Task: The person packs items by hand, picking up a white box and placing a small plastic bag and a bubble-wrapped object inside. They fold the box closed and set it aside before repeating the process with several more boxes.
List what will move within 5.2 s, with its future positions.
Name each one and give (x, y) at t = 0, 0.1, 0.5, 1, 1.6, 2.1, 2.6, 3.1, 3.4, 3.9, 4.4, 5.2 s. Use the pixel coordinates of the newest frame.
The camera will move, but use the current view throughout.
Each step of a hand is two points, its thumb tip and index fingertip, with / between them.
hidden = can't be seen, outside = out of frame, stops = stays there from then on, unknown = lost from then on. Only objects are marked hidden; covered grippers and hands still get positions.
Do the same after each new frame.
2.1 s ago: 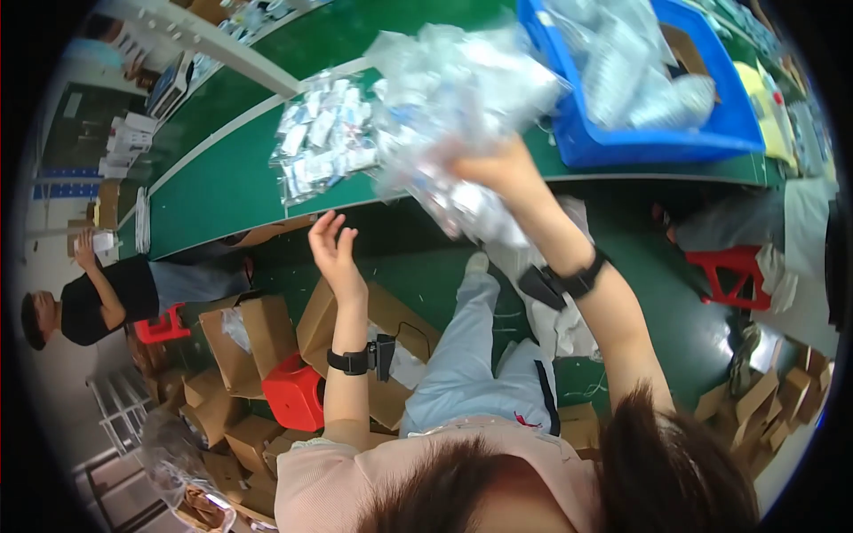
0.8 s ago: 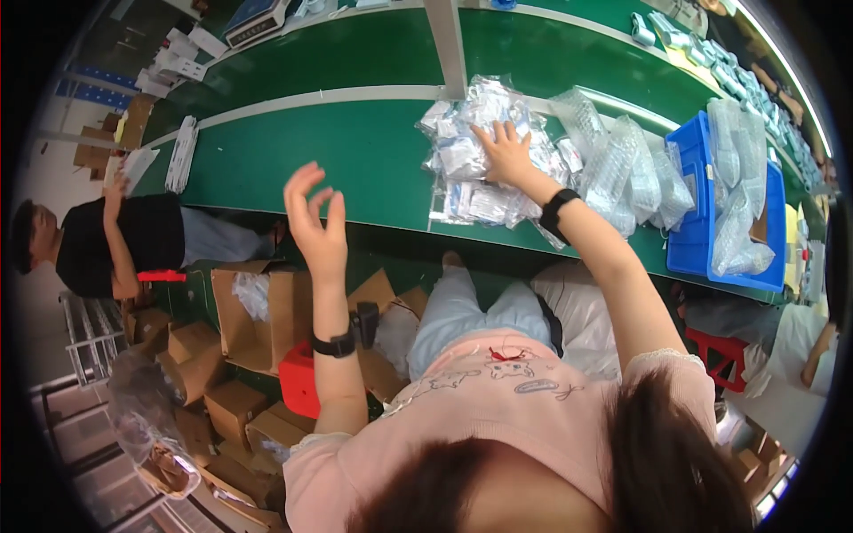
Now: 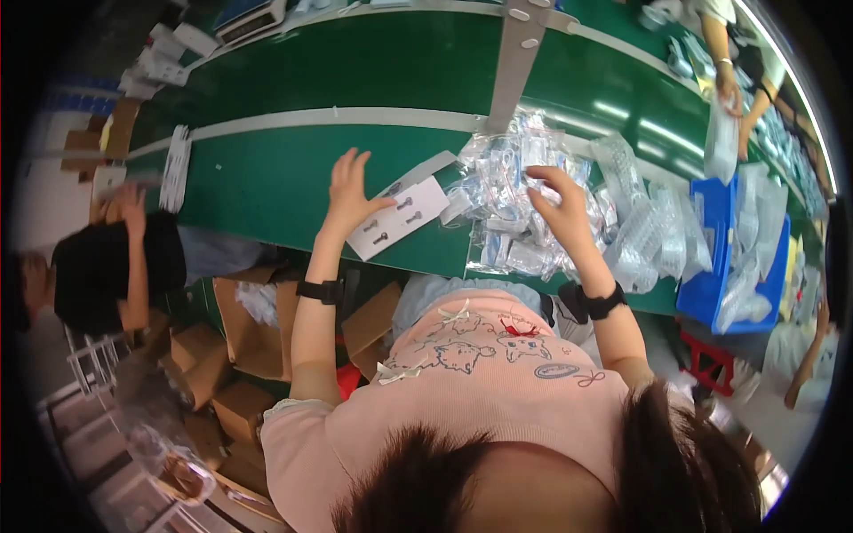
white product box: (397, 213) (404, 210) (392, 194) (421, 126) (405, 123) (426, 114) (399, 139) (392, 135) (383, 135) (399, 67) (391, 39) (391, 39)
white product box: hidden hidden hidden hidden hidden (334, 124) (334, 124) (334, 124) (334, 124) (337, 134) (361, 164) (427, 123)
bubble-wrapped item: (618, 171) (618, 171) (618, 171) (620, 164) (448, 95) (399, 108) (409, 150) hidden hidden hidden hidden hidden
small plastic accessory bag: hidden hidden hidden hidden hidden hidden (547, 154) (410, 150) (407, 147) (411, 90) hidden hidden
left hand: (390, 198)/(371, 156) (413, 210)/(410, 161) (414, 210)/(428, 172) (420, 159)/(404, 118) (435, 159)/(390, 135) (447, 163)/(402, 143) (413, 175)/(387, 145) (394, 147)/(383, 142) (392, 151)/(382, 148) (337, 130)/(321, 108) (368, 168)/(356, 119) (429, 153)/(409, 105)
right hand: (528, 195)/(529, 170) (504, 195)/(503, 176) (531, 194)/(536, 176) (621, 163)/(640, 135) (447, 99)/(501, 89) (423, 134)/(429, 110) (544, 161)/(553, 150) (433, 161)/(431, 146) (415, 182)/(401, 161) (399, 114)/(432, 62) (438, 136)/(446, 111) (621, 224)/(647, 206)

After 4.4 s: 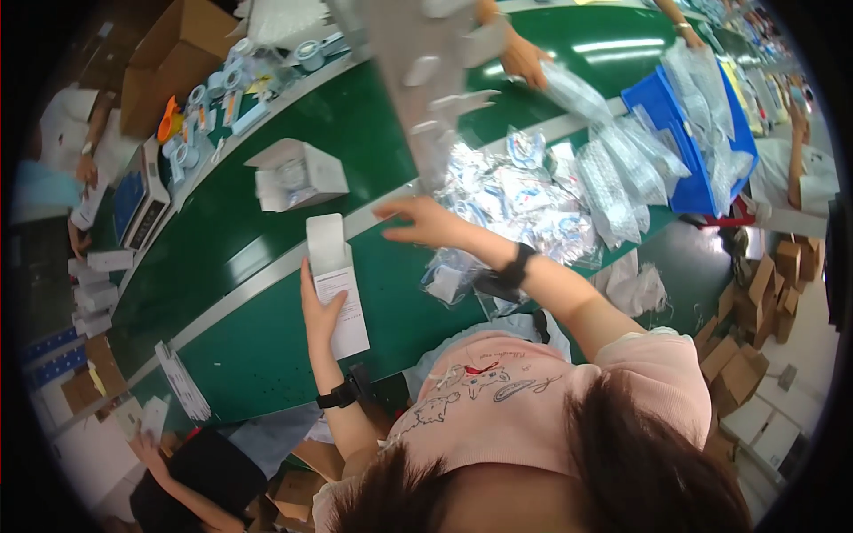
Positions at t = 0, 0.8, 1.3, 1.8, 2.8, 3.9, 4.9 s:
white product box: (337, 293) (383, 238) (376, 248) (371, 272) (359, 304) (241, 304) (241, 304)
white product box: hidden (325, 289) (325, 289) (325, 289) (325, 289) (385, 284) (377, 237)
bubble-wrapped item: (606, 193) (612, 193) (445, 224) (378, 256) hidden hidden hidden
bubble-wrapped item: hidden hidden (621, 175) (621, 175) (621, 175) (621, 175) (412, 229)
small plastic accessory bag: hidden hidden hidden (477, 171) (381, 274) (334, 160) hidden
left hand: (346, 293)/(303, 257) (396, 259)/(348, 232) (406, 256)/(357, 250) (403, 269)/(352, 278) (364, 265)/(358, 270) (385, 314)/(369, 271) (422, 266)/(369, 264)
right hand: (391, 233)/(381, 202) (590, 183)/(604, 151) (484, 190)/(523, 133) (488, 182)/(484, 162) (405, 284)/(405, 272) (402, 225)/(399, 185) (420, 219)/(450, 186)

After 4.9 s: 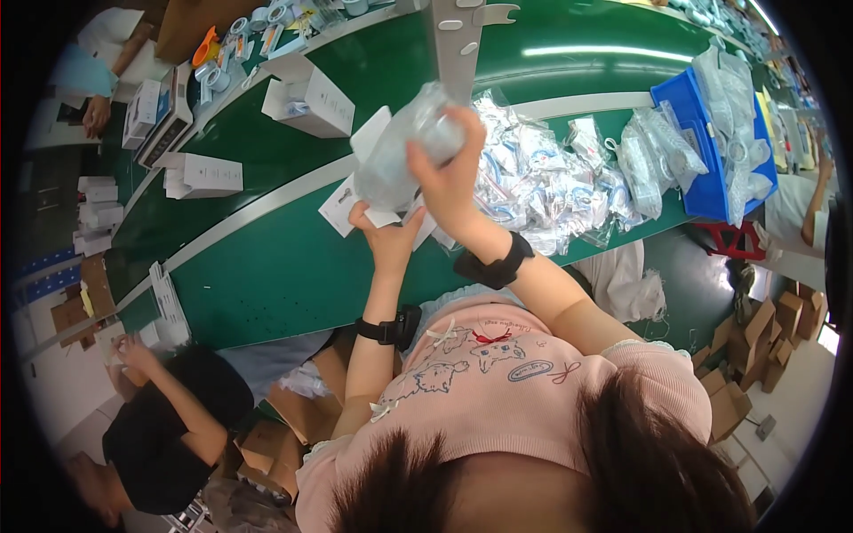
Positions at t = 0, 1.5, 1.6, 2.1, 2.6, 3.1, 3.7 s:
white product box: (380, 173) (385, 197) (383, 196) (382, 205) (381, 197) (346, 190) (240, 121)
white product box: (343, 207) (343, 207) (343, 207) (343, 207) (343, 207) (354, 131) (395, 160)
bubble-wrapped item: (411, 147) (387, 196) (389, 193) hidden hidden hidden hidden
small plastic accessory bag: hidden (465, 130) (437, 153) (370, 209) (389, 206) (371, 200) hidden
left hand: (420, 208)/(367, 196) (378, 206)/(366, 208) (378, 203)/(365, 206) (370, 208)/(363, 204) (370, 208)/(363, 210) (321, 171)/(313, 164) (408, 181)/(391, 135)
right hand: (420, 140)/(454, 109) (494, 147)/(496, 131) (480, 150)/(475, 140) (400, 215)/(387, 203) (414, 232)/(402, 225) (379, 223)/(376, 128) (389, 158)/(392, 126)

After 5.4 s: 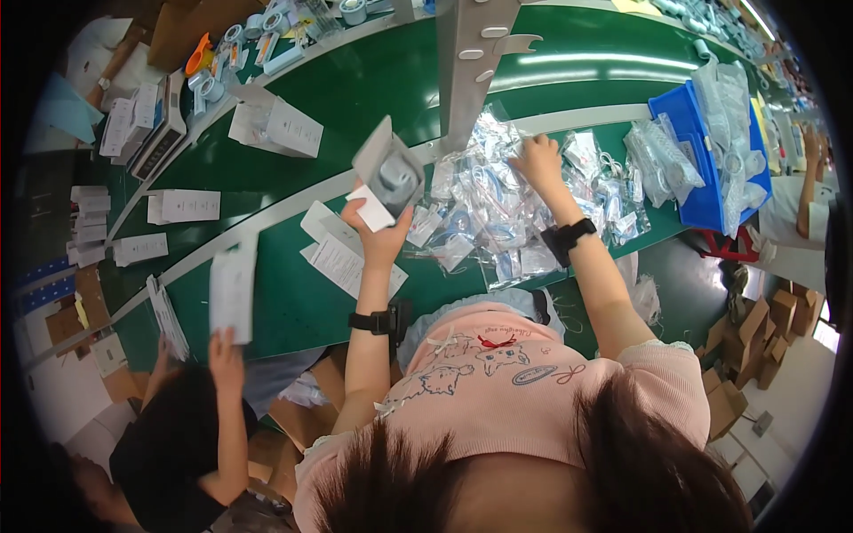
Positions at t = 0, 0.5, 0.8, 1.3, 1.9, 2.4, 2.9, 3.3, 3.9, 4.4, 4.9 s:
white product box: (386, 173) (370, 182) (358, 182) (357, 181) (368, 82) (225, 157) stops
white product box: (233, 286) (233, 286) (233, 286) (233, 286) (285, 182) (378, 191) (412, 159) (408, 152) (396, 162) (391, 174) (389, 167)
bubble-wrapped item: (653, 163) (653, 163) (653, 163) (653, 163) (653, 163) (652, 157) (646, 161) (648, 153) (412, 167) (392, 179) (395, 173)
small plastic accessory bag: (517, 149) (428, 180) (383, 179) (397, 199) (368, 96) hidden hidden hidden hidden hidden hidden
small plastic accessory bag: hidden hidden hidden hidden hidden hidden hidden hidden hidden (493, 133) (406, 189)
left hand: (411, 212)/(359, 205) (382, 198)/(370, 197) (369, 193)/(360, 198) (351, 192)/(340, 183) (279, 198)/(250, 179) (387, 240)/(308, 201) (416, 196)/(378, 165) (422, 195)/(385, 172) (426, 197)/(378, 192) (401, 208)/(383, 199) (379, 187)/(373, 185)
right hand: (521, 162)/(527, 148) (451, 172)/(452, 155) (396, 219)/(381, 204) (398, 218)/(401, 137) (353, 118)/(383, 72) (630, 138)/(631, 128) (653, 156)/(652, 124) (643, 149)/(657, 93) (421, 179)/(418, 154) (495, 117)/(496, 106) (448, 175)/(425, 164)

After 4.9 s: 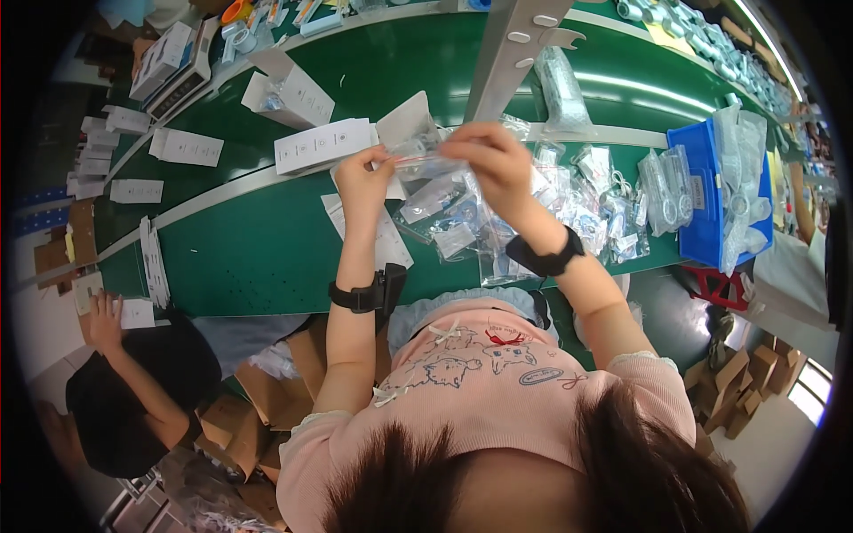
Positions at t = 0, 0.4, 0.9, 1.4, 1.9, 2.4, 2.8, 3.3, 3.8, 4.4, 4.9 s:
white product box: (411, 140) (403, 142) (414, 126) (252, 90) stops
white product box: (384, 240) (384, 240) (384, 240) (390, 210) (379, 146) (405, 155) (385, 165) (407, 145) (406, 154) (408, 138) (388, 25)
white product box: (324, 144) (324, 144) (324, 144) (324, 144) (324, 144) (324, 144) (324, 144) (324, 144) (324, 144) (324, 144) (334, 161)
bubble-wrapped item: (413, 148) (416, 144) (420, 139) (370, 57) hidden hidden hidden hidden hidden hidden hidden
bubble-wrapped item: (562, 88) (562, 88) (562, 88) (562, 88) (479, 63) (479, 142) (432, 158) (424, 152) (411, 159) (405, 142) (390, 30)
small plastic accessory bag: hidden hidden hidden hidden hidden hidden hidden (555, 157) (486, 148) (428, 166) hidden
left hand: (393, 161)/(387, 157) (391, 162)/(386, 161) (334, 187)/(304, 179) (379, 208)/(355, 192) (399, 202)/(359, 158) (431, 205)/(389, 186) (409, 201)/(364, 193) (416, 195)/(375, 175) (394, 171)/(384, 169) (386, 161)/(377, 148) (320, 178)/(340, 135)
right hand: (468, 158)/(449, 141) (432, 193)/(418, 172) (416, 182)/(443, 105) (381, 109)/(407, 58) (524, 67)/(538, 55) (505, 130)/(546, 116) (427, 183)/(421, 135) (551, 149)/(561, 136) (511, 153)/(518, 140) (426, 194)/(434, 121) (379, 71)/(425, 26)

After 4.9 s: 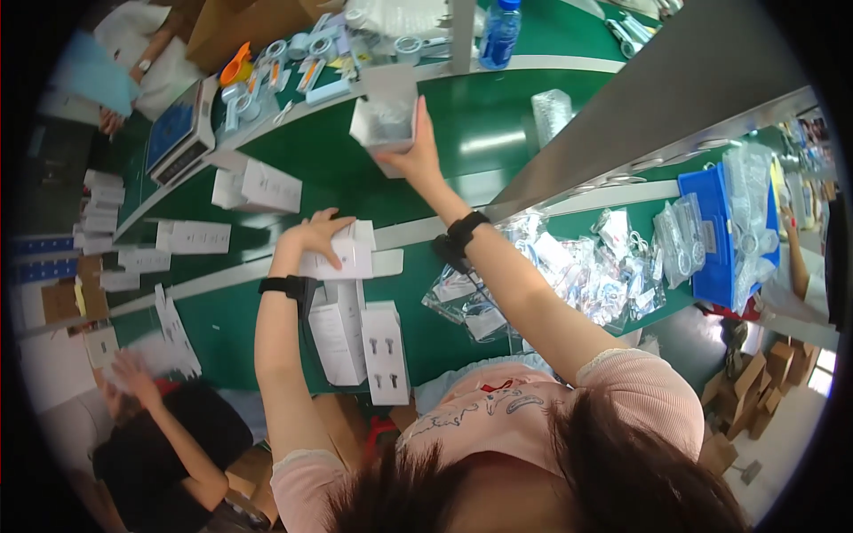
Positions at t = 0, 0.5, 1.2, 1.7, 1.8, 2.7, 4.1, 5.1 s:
white product box: (386, 117) (360, 147) stops
white product box: (344, 251) (360, 243) (461, 311) (478, 281) (480, 292) (450, 267) (389, 146) (389, 146)
white product box: (385, 352) (385, 352) (385, 352) (385, 352) (385, 352) (385, 352) (443, 337) (476, 294)
bubble-wrapped item: (552, 116) (541, 121) (591, 240) (544, 264) (512, 280) (461, 274) hidden hidden
bubble-wrapped item: hidden hidden (655, 202) (655, 202) (655, 202) (655, 202) (655, 202) (556, 277)
small plastic accessory bag: hidden hidden hidden hidden hidden (490, 270) (387, 137) hidden
left hand: (332, 268)/(346, 218) (383, 258)/(336, 199) (460, 291)/(437, 256) (491, 306)/(455, 287) (495, 301)/(469, 294) (439, 278)/(429, 279) (443, 321)/(421, 289) (486, 308)/(457, 291)
right hand: (380, 155)/(424, 99) (591, 133)/(569, 125) (611, 201)/(594, 188) (525, 243)/(562, 209) (508, 264)/(528, 231) (498, 279)/(503, 263) (547, 230)/(544, 230) (566, 217)/(567, 199)

